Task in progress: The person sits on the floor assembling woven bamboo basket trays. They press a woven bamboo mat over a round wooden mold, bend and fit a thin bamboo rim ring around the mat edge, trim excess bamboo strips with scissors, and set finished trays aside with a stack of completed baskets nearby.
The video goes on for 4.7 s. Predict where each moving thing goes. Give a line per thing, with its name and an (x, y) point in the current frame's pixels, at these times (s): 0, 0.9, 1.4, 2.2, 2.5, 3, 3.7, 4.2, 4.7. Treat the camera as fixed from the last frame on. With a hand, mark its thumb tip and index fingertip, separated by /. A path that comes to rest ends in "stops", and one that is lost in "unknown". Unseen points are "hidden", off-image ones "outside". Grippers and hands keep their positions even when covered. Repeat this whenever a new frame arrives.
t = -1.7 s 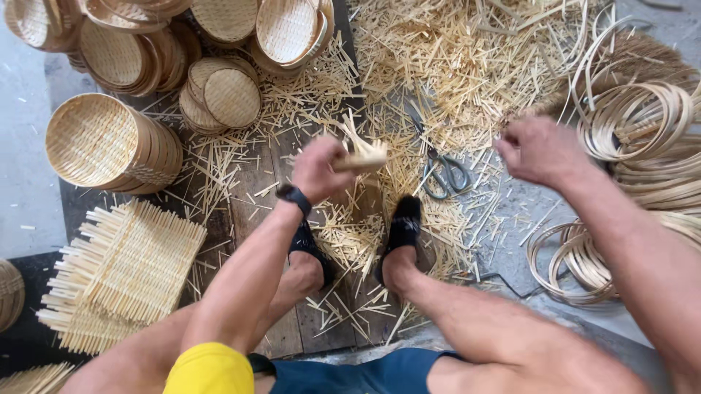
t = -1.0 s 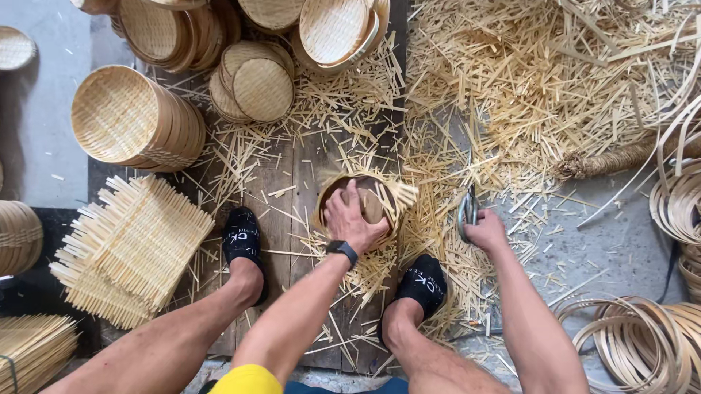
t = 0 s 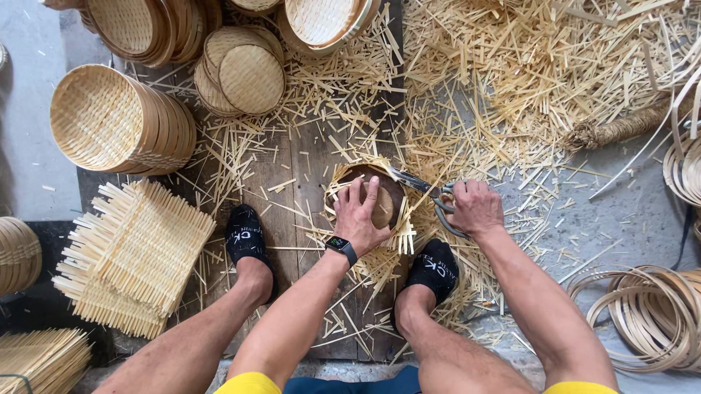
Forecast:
large metal scissors: (429, 192) (422, 190) (414, 189) (433, 193) (425, 194) (423, 194) (412, 191) (417, 194) (421, 197)
round wooden mold: (369, 199) (364, 204) (366, 209) (365, 206) (367, 210) (359, 209) stops
left hand: (384, 231)/(375, 176) (388, 225)/(358, 177) (372, 240)/(381, 189) (384, 226)/(347, 180) (374, 237)/(368, 185) (370, 240)/(366, 186) (386, 224)/(361, 177) (378, 234)/(380, 184) (380, 236)/(382, 189)
right hand: (446, 200)/(463, 195) (438, 199)/(455, 190) (432, 202)/(448, 188) (447, 205)/(464, 194) (443, 201)/(452, 192) (442, 196)/(451, 197) (426, 209)/(444, 196) (434, 201)/(443, 193) (437, 201)/(451, 198)

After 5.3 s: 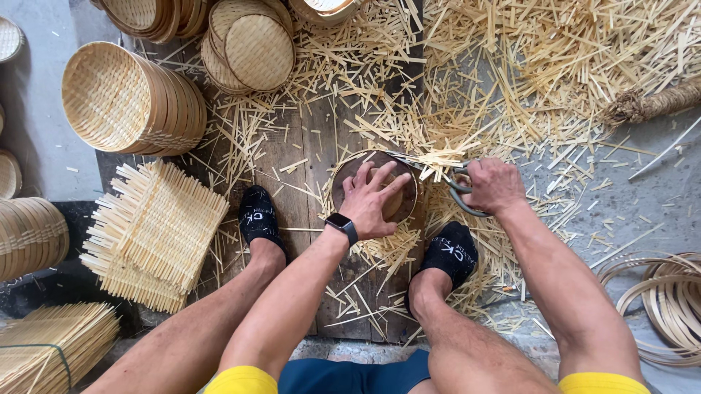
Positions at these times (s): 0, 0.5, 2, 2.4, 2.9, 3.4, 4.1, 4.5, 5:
large metal scissors: (444, 172) (470, 148) (510, 142) stops
round wooden mold: (376, 188) (377, 187) (394, 203) (397, 192) (394, 193) (412, 170) (459, 193) (447, 198) (389, 180)
round woven bamboo tray: (376, 190) (376, 190) (392, 203) (394, 194) (393, 193) (399, 156) (351, 174) (349, 154) (112, 68)
left hand: (384, 226)/(408, 180) (397, 222)/(407, 179) (362, 191)/(353, 188) (358, 191)/(362, 200) (372, 213)/(374, 217) (386, 166)/(384, 147) (320, 126)/(318, 145) (378, 182)/(382, 166) (150, 114)/(157, 104)
right hand: (463, 183)/(479, 176) (475, 170)/(495, 168) (428, 212)/(428, 212) (429, 212)/(426, 214) (418, 216)/(418, 218) (400, 187)/(426, 165) (485, 200)/(463, 185) (476, 206)/(452, 197) (427, 181)/(416, 174)

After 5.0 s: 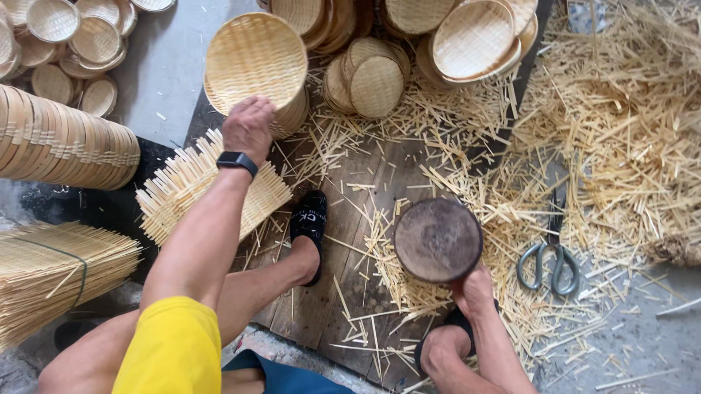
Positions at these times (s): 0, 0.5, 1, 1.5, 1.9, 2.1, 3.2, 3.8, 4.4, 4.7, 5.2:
round wooden mold: (438, 241) (444, 248) (431, 225) (433, 232) (433, 232) hidden hidden hidden hidden hidden hidden
round woven bamboo tray: (256, 66) (245, 67) (243, 74) stops
woven bamboo mat: (225, 188) (225, 188) (222, 186) (222, 187) (377, 200) (443, 233) (449, 247) stops
thin bamboo rim ring: hidden hidden hidden hidden hidden hidden hidden hidden outside outside (516, 287)
bunch of bamboo rings: outside outside outside outside outside outside outside outside (640, 379) stops
left hand: (265, 110)/(273, 104) (255, 110)/(264, 103) (258, 216)/(235, 185) (231, 193)/(232, 185) (384, 220)/(381, 227) (422, 292)/(431, 278) (366, 216)/(348, 196) (356, 221)/(342, 203) (353, 219)/(339, 203) (344, 210)/(327, 192) (470, 198)/(479, 211)
right hand: (464, 255)/(455, 245) (482, 262)/(468, 267) (447, 255)/(428, 262) (459, 265)/(440, 271) (507, 262)/(478, 254) (474, 256)/(476, 244) outside (525, 356)/(580, 368) outside (669, 387)/(677, 391) (576, 358)/(570, 338)

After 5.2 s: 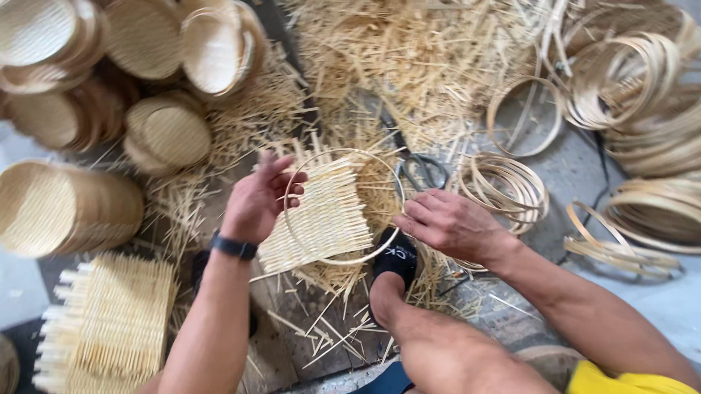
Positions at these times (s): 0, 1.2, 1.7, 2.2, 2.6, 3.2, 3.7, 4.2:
thin bamboo rim ring: (344, 206) (306, 274) (262, 185) (296, 210) (299, 209) (308, 200) stops
left hand: (267, 164)/(291, 168) (220, 173)/(238, 226) (178, 182)/(198, 199) (228, 172)/(229, 201) (239, 178)/(238, 198) (266, 205)/(262, 201) stops
right hand: (416, 224)/(398, 213) (248, 226)/(261, 226) (331, 142)/(316, 170) (332, 141)/(344, 170) (327, 145)/(344, 173) (346, 185)/(345, 176) stops

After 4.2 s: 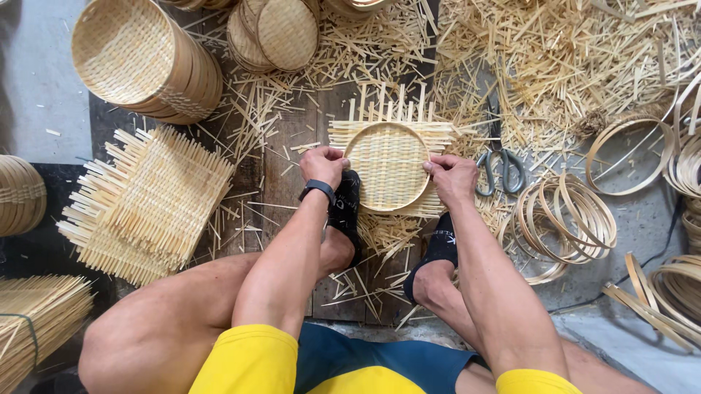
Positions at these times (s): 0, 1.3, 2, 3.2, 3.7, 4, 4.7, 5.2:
large metal scissors: (496, 148) (496, 148) (496, 148) (496, 148) (503, 149) (500, 151) (448, 168) (449, 169)
woven bamboo mat: (389, 164) (401, 154) (388, 163) (391, 146) (404, 176) (404, 166) (402, 170) (398, 172)
thin bamboo rim ring: (387, 166) (396, 163) (388, 164) (394, 136) (403, 174) (402, 166) (400, 170) (396, 172)
left hand: (348, 157)/(344, 152) (392, 117)/(393, 113) (394, 114)/(392, 121) (408, 130)/(398, 111) (394, 202)/(398, 179) (430, 183)/(404, 140) (419, 191)/(401, 144) (405, 201)/(413, 150)
right hand: (427, 165)/(433, 157) (362, 204)/(363, 169) (401, 123)/(398, 126) (542, 124)/(554, 130) (490, 185)/(508, 175) (487, 186)/(504, 174) (453, 183)/(477, 174) (467, 172)/(478, 173)

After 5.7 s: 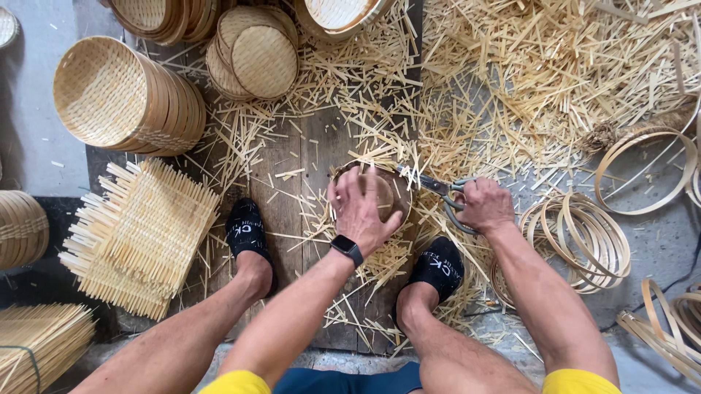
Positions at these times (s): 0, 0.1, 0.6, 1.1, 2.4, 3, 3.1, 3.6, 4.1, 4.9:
large metal scissors: (442, 189) (439, 186) (435, 185) (430, 189) (424, 178) (429, 180) (434, 182) (430, 182) (475, 164) (485, 164)
round wooden mold: (372, 198) (372, 198) (369, 198) (368, 199) (369, 197) (367, 196) (366, 194) (366, 196) (370, 200) (381, 216)
woven bamboo mat: (372, 200) (372, 200) (369, 200) (367, 201) (369, 199) (367, 198) (366, 197) (366, 198) (370, 202) (381, 216)
thin bamboo rim ring: (372, 199) (372, 199) (369, 199) (368, 200) (369, 198) (367, 197) (366, 196) (366, 197) (370, 201) (382, 214)
left hand: (397, 219)/(380, 168) (398, 215)/(371, 170) (385, 226)/(387, 181) (398, 218)/(359, 172) (379, 231)/(382, 175) (383, 228)/(382, 177) (383, 225)/(384, 179) (368, 236)/(393, 203) (391, 226)/(384, 179) (385, 169)/(378, 165)
right hand: (457, 191)/(471, 190) (449, 197)/(472, 189) (448, 205)/(468, 188) (443, 202)/(461, 195) (435, 194)/(461, 184) (451, 186)/(460, 186) (453, 188)/(467, 187) (448, 194)/(463, 185) (466, 186)/(489, 186) (413, 197)/(419, 196)

